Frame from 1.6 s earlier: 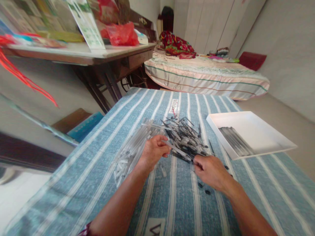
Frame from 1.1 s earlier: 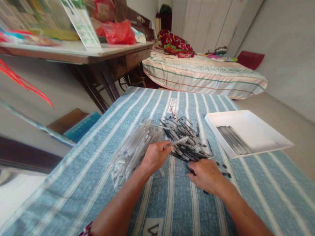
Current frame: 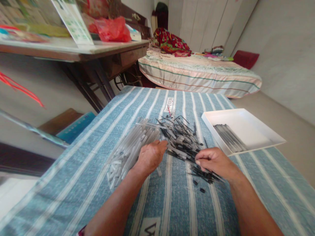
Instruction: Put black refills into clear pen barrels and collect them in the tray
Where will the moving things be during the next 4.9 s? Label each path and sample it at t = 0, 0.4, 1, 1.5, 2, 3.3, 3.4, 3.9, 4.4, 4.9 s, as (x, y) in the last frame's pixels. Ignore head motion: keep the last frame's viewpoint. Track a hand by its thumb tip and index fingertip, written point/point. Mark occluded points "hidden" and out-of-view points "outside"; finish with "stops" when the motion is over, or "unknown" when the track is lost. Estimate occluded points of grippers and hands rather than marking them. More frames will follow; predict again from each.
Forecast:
clear pen barrel: (164, 142) (181, 157) (180, 146) (184, 154) (186, 157) stops
left hand: (165, 148)/(166, 147) (172, 155)/(171, 159) (179, 155)/(179, 159) (177, 158)/(178, 163) (176, 159)/(175, 164) (173, 158)/(171, 162) stops
right hand: (198, 163)/(198, 167) (194, 161)/(195, 160) (199, 183)/(200, 186) (199, 160)/(201, 159) (197, 161)/(199, 162) (195, 157)/(196, 160) (195, 155)/(200, 164) stops

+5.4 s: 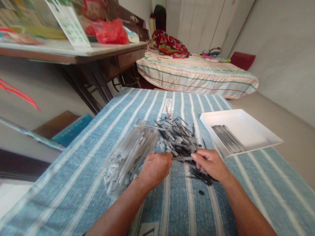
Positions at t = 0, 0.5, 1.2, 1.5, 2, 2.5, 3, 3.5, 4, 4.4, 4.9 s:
clear pen barrel: (183, 158) (185, 158) (181, 154) (188, 157) (193, 156) (193, 157) (195, 153) (195, 154) (196, 154) (193, 151) (224, 135)
clear pen cap: hidden hidden hidden hidden (158, 174) (165, 168) (174, 161) (179, 158) (181, 158) (181, 156) (207, 146)
left hand: (172, 160)/(169, 164) (171, 161)/(169, 163) (176, 164)/(172, 165) (180, 167)/(177, 171) (151, 164)/(153, 166) (160, 174)/(160, 173) (171, 165)/(169, 168) (179, 160)/(177, 166) (182, 159)/(178, 162) (183, 156)/(178, 161) (181, 155)/(178, 160)
right hand: (192, 156)/(199, 167) (192, 151)/(200, 165) (193, 157)/(189, 155) (185, 161)/(189, 165) (192, 152)/(193, 153) (191, 152)/(192, 153) (197, 149)/(196, 150) (198, 150)/(196, 151) (197, 151)/(197, 151) (196, 148)/(195, 150) (213, 137)/(210, 142)

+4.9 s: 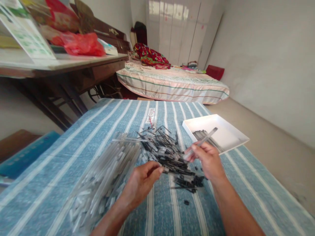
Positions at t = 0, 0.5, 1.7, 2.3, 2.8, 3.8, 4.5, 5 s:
clear pen barrel: hidden hidden hidden hidden (138, 154) (142, 157) (145, 160) (148, 160)
black pen refill: hidden hidden hidden hidden hidden hidden (150, 182) (148, 196)
left hand: (163, 168)/(161, 175) (146, 165)/(142, 174) (133, 175)/(132, 176) (138, 175)/(135, 180) (143, 165)/(138, 174) (145, 170)/(144, 174) (146, 174)/(146, 175) (146, 174)/(144, 176)

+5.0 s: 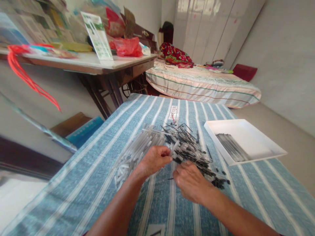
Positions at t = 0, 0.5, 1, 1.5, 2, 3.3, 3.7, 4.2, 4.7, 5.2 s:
clear pen barrel: (174, 148) (178, 152) (178, 152) (181, 156) (180, 152) (199, 180) (199, 185) (202, 192) (203, 193) (205, 192)
black pen refill: (171, 179) (201, 146) (199, 144) (190, 150) hidden hidden hidden hidden hidden hidden
left hand: (172, 160)/(170, 161) (172, 161)/(173, 164) (172, 162)/(172, 164) (178, 167)/(175, 169) (181, 164)/(180, 165) (187, 193)/(186, 195) (188, 197)/(189, 198) (191, 206)/(192, 206) (194, 207)/(196, 205) (196, 205)/(197, 206)
right hand: (180, 179)/(179, 182) (206, 148)/(208, 154) (207, 144)/(208, 151) (193, 151)/(196, 156) (208, 194)/(211, 199) (211, 181)/(211, 181) (211, 185)/(211, 187) (215, 195)/(214, 197) (216, 193)/(216, 200) (217, 191)/(223, 204)

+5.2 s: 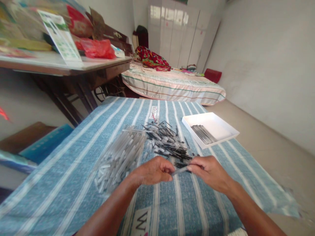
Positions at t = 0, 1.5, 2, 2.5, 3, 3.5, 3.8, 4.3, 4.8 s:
clear pen barrel: (180, 170) (163, 167) (163, 166) (165, 163) (162, 160) (148, 156) (139, 151) (132, 148) (139, 153)
left hand: (173, 183)/(175, 184) (158, 175)/(156, 180) (153, 169)/(154, 174) (157, 170)/(159, 171) (156, 162)/(154, 167) (153, 159)/(153, 161) (147, 153)/(146, 154) (141, 149)/(139, 148) (145, 152)/(143, 151)
right hand: (188, 167)/(194, 176) (169, 160)/(178, 170) (168, 160)/(175, 171) (169, 154)/(175, 167) (171, 154)/(174, 162) (165, 153)/(165, 156) (163, 152)/(163, 153) (159, 159)/(160, 160) (157, 161)/(158, 163)

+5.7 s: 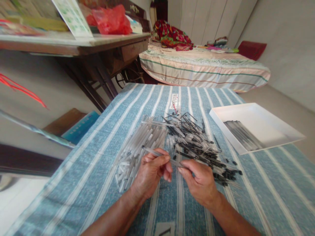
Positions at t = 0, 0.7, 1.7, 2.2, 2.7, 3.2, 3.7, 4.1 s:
clear pen barrel: (161, 156) (229, 133) (255, 134) hidden hidden hidden hidden hidden
clear pen cap: (179, 165) (242, 144) hidden hidden hidden hidden hidden hidden
left hand: (171, 156)/(169, 156) (175, 156)/(175, 152) (172, 155)/(170, 152) (164, 155)/(167, 150) (166, 156)/(166, 156) (165, 158)/(169, 155) (166, 162)/(170, 159) (164, 157)/(165, 157)
right hand: (182, 168)/(179, 172) (232, 138)/(228, 137) (259, 138)/(261, 143) (250, 135)/(247, 136) (194, 154)/(191, 158) (183, 153)/(181, 155) (180, 151)/(175, 150) (181, 151)/(177, 151)

